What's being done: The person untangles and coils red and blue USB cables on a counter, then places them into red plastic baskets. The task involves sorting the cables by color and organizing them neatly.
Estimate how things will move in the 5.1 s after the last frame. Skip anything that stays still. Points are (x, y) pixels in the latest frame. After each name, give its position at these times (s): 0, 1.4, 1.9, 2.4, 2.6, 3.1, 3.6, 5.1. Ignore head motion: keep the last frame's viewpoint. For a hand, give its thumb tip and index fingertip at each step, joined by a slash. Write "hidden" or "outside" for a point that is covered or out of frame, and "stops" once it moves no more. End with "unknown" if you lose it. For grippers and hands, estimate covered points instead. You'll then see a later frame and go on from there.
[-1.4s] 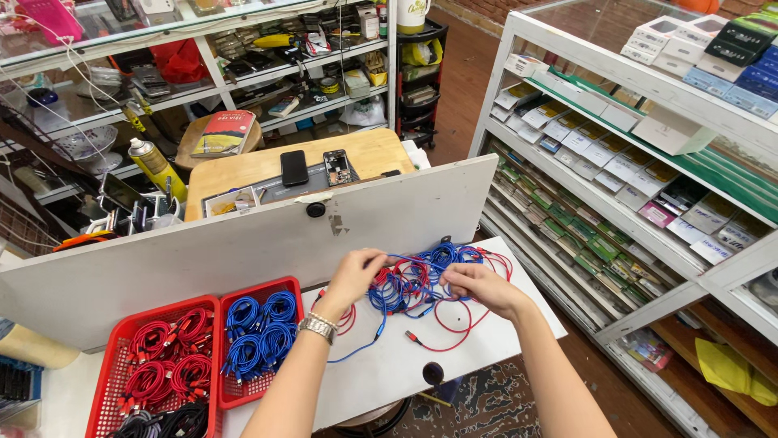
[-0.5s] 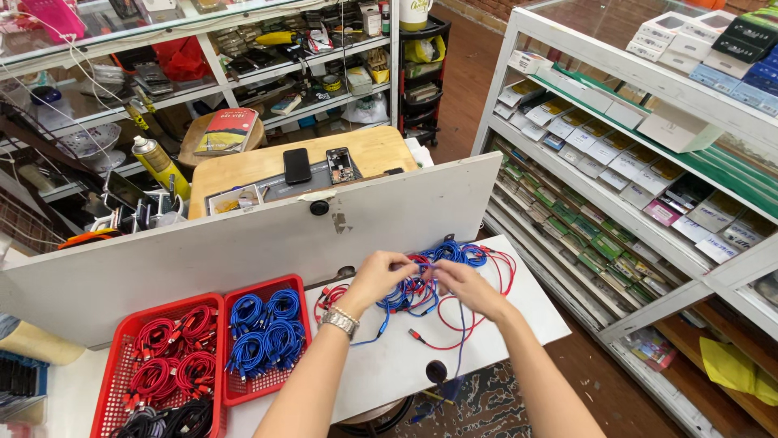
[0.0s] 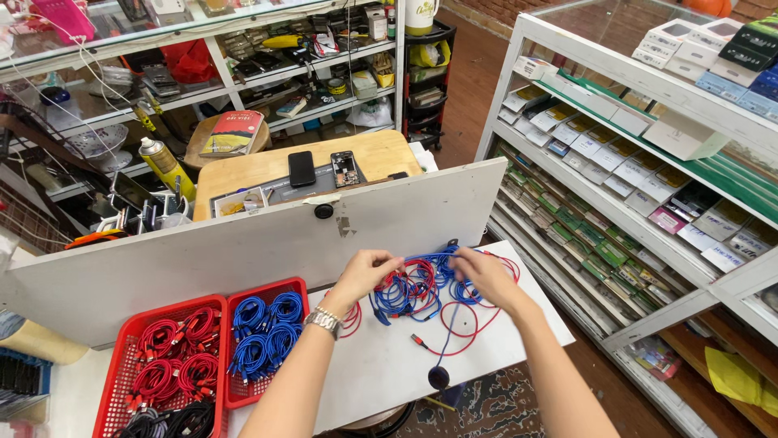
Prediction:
blue braided USB cable: (413, 259) (391, 271) (405, 263) (434, 265) (400, 247) (435, 252) (397, 289) (406, 297)
left hand: (400, 261)/(400, 275) (395, 271)/(401, 277) (407, 248)/(420, 259) (423, 252)/(433, 269) (411, 237)/(421, 252) (420, 233)/(430, 254) (402, 268)/(403, 299) (417, 271)/(426, 297)
right hand: (460, 261)/(455, 263) (422, 281)/(419, 291) (392, 325)/(382, 339) (443, 268)/(435, 275) (413, 312)/(398, 313) (442, 268)/(444, 281) (473, 248)/(463, 252) (415, 289)/(413, 266)

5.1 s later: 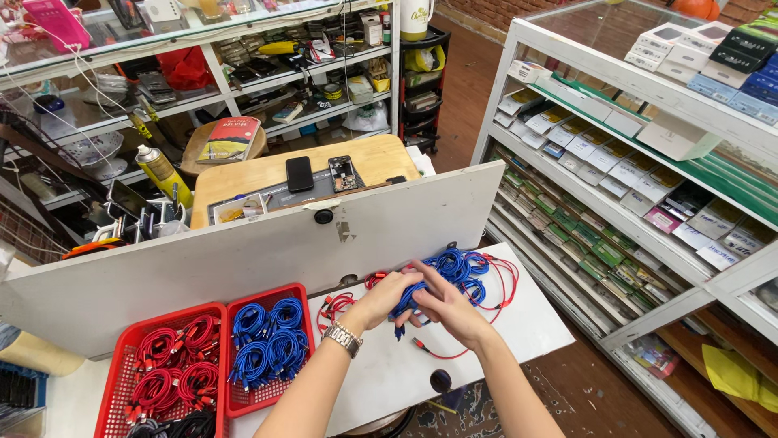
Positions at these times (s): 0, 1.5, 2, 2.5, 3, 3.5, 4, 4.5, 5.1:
blue braided USB cable: (408, 299) (273, 311) (270, 312) (255, 317) stops
red braided USB cable: (377, 280) (377, 280) (377, 280) (381, 270) (395, 269) (378, 270) (380, 273) (439, 269) (460, 262)
left hand: (419, 274)/(428, 299) (249, 328)/(246, 321) (260, 308)/(258, 304) (362, 290)/(361, 289) (387, 287)/(389, 289) (352, 262)/(357, 267) (342, 239)/(345, 233) (420, 282)/(422, 270) (383, 258)/(391, 264)
right hand: (418, 291)/(415, 268) (274, 302)/(277, 300) (282, 298)/(287, 291) (395, 286)/(395, 274) (404, 277)/(406, 278) (501, 232)/(498, 236) (411, 296)/(415, 288) (447, 255)/(445, 260) (591, 263)/(593, 259)

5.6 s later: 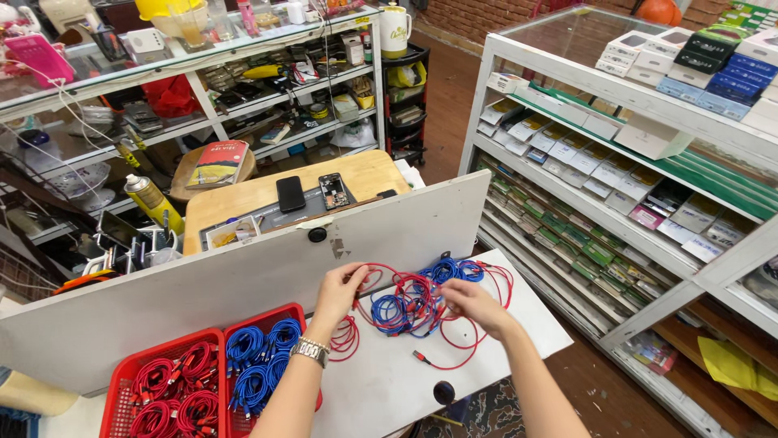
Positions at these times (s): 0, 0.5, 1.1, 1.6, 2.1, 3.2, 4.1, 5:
red braided USB cable: (391, 275) (377, 278) (419, 303) (425, 310) (401, 292) (394, 254) (405, 272) (420, 271)
left hand: (368, 269)/(373, 269) (366, 275)/(365, 273) (375, 325)/(369, 336) (435, 312)/(426, 319) (403, 278)/(416, 290) (373, 260)/(384, 264) (393, 290)/(401, 311) (416, 256)/(422, 269)
right hand: (440, 292)/(435, 297) (480, 303)/(489, 281) (506, 283)/(505, 288) (437, 296)/(438, 305) (425, 301)/(430, 313) (462, 293)/(455, 295) (473, 232)/(466, 234) (438, 249)/(431, 253)

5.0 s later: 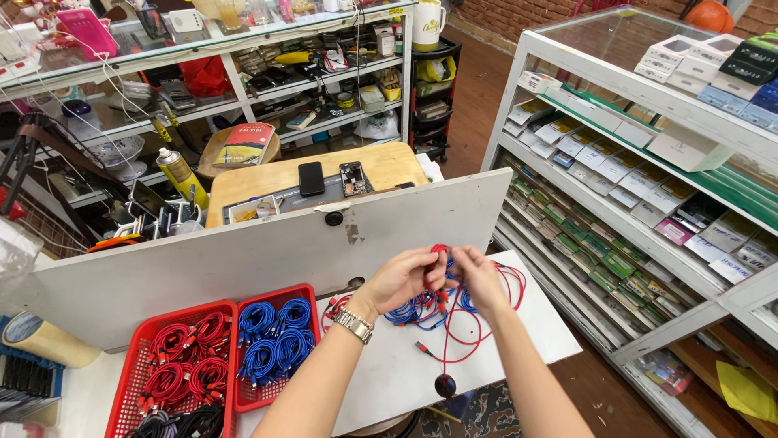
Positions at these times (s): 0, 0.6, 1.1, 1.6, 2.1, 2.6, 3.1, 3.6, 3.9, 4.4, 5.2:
red braided USB cable: (438, 265) (429, 270) (425, 290) (425, 215) (385, 313) (392, 253) (422, 288) (398, 302) (395, 317) (404, 306) (366, 307)
left hand: (435, 251)/(439, 264) (425, 251)/(428, 270) (439, 269)/(428, 295) (405, 189)/(414, 191) (411, 304)/(396, 317) (418, 260)/(406, 262) (405, 266)/(412, 282) (403, 286)/(399, 301) (398, 288)/(413, 315) (400, 307)/(402, 296) (359, 294)/(362, 293)
right hand: (456, 247)/(449, 250) (455, 260)/(449, 264) (453, 270)/(453, 280) (451, 299)/(440, 310) (475, 290)/(468, 290) (404, 340)/(392, 329) (448, 308)/(441, 303) (404, 316)/(402, 311) (408, 322)/(406, 300) (419, 302)/(420, 292) (376, 298)/(368, 288)

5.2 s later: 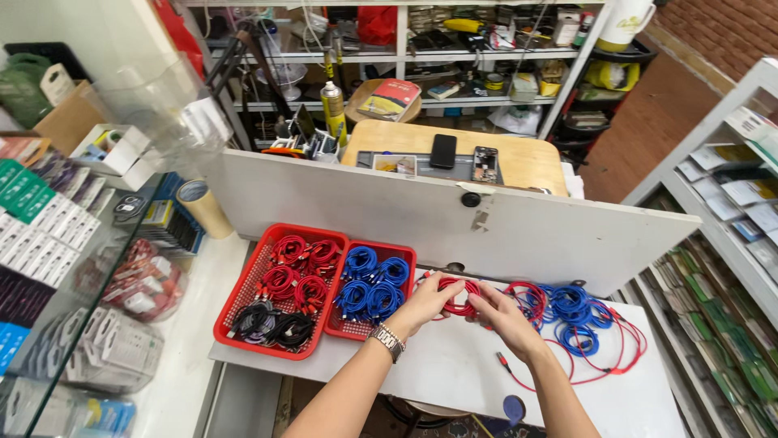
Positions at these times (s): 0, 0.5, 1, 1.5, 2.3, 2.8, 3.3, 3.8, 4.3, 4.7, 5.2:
red braided USB cable: (458, 297) (340, 262) (288, 238) (283, 249) stops
red braided USB cable: (429, 292) (429, 292) (429, 292) (429, 292) (472, 282) (539, 274) (538, 311) (506, 255) (561, 265) (559, 286) (523, 259)
left hand: (460, 282)/(459, 281) (324, 258)/(318, 253) (273, 240)/(269, 236) (338, 227)/(338, 220) (462, 293)/(460, 282) (492, 267)/(482, 236) (537, 292)/(520, 292) (469, 222)/(472, 237) (520, 254)/(522, 261) (550, 294)/(544, 316) (535, 244)/(531, 263)
right hand: (476, 294)/(469, 280) (355, 254)/(353, 245) (296, 226)/(300, 223) (363, 226)/(364, 227) (500, 248)/(497, 254) (576, 254)/(562, 258) (577, 309)/(573, 325) (625, 340)/(615, 348) (608, 361)/(620, 337) (615, 292)/(605, 290) (530, 332)/(518, 342)

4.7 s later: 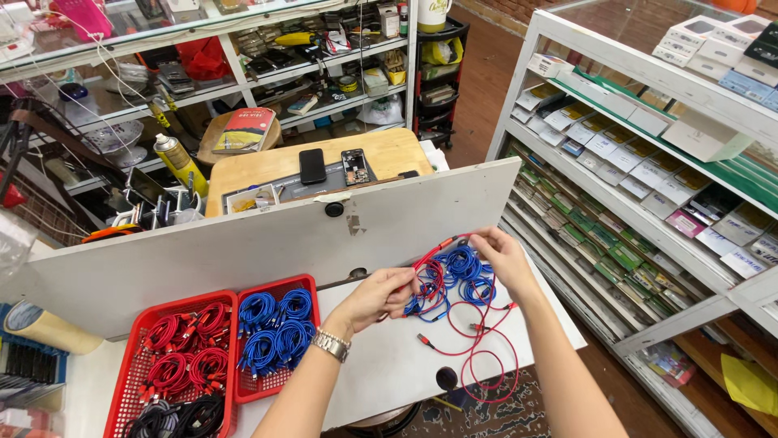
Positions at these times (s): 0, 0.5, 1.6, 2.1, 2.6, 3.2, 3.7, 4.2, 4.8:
red braided USB cable: (428, 257) (387, 247) (420, 292) (382, 242) (366, 265) (371, 278) (380, 251) (414, 254) (422, 287)
left hand: (416, 269)/(420, 290) (392, 230)/(398, 247) (422, 269)/(419, 295) (403, 256)/(396, 258) (362, 269)/(347, 276) (368, 252)/(362, 271) (404, 254)/(400, 265) (391, 229)/(393, 248) (414, 260)/(412, 284)
right hand: (474, 241)/(469, 242) (414, 309)/(409, 323) (461, 264)/(454, 265) (429, 303)/(423, 307) (509, 257)/(503, 268) (479, 270)/(472, 274) (432, 312)/(424, 313) (471, 270)/(463, 269) (447, 257)/(439, 260)

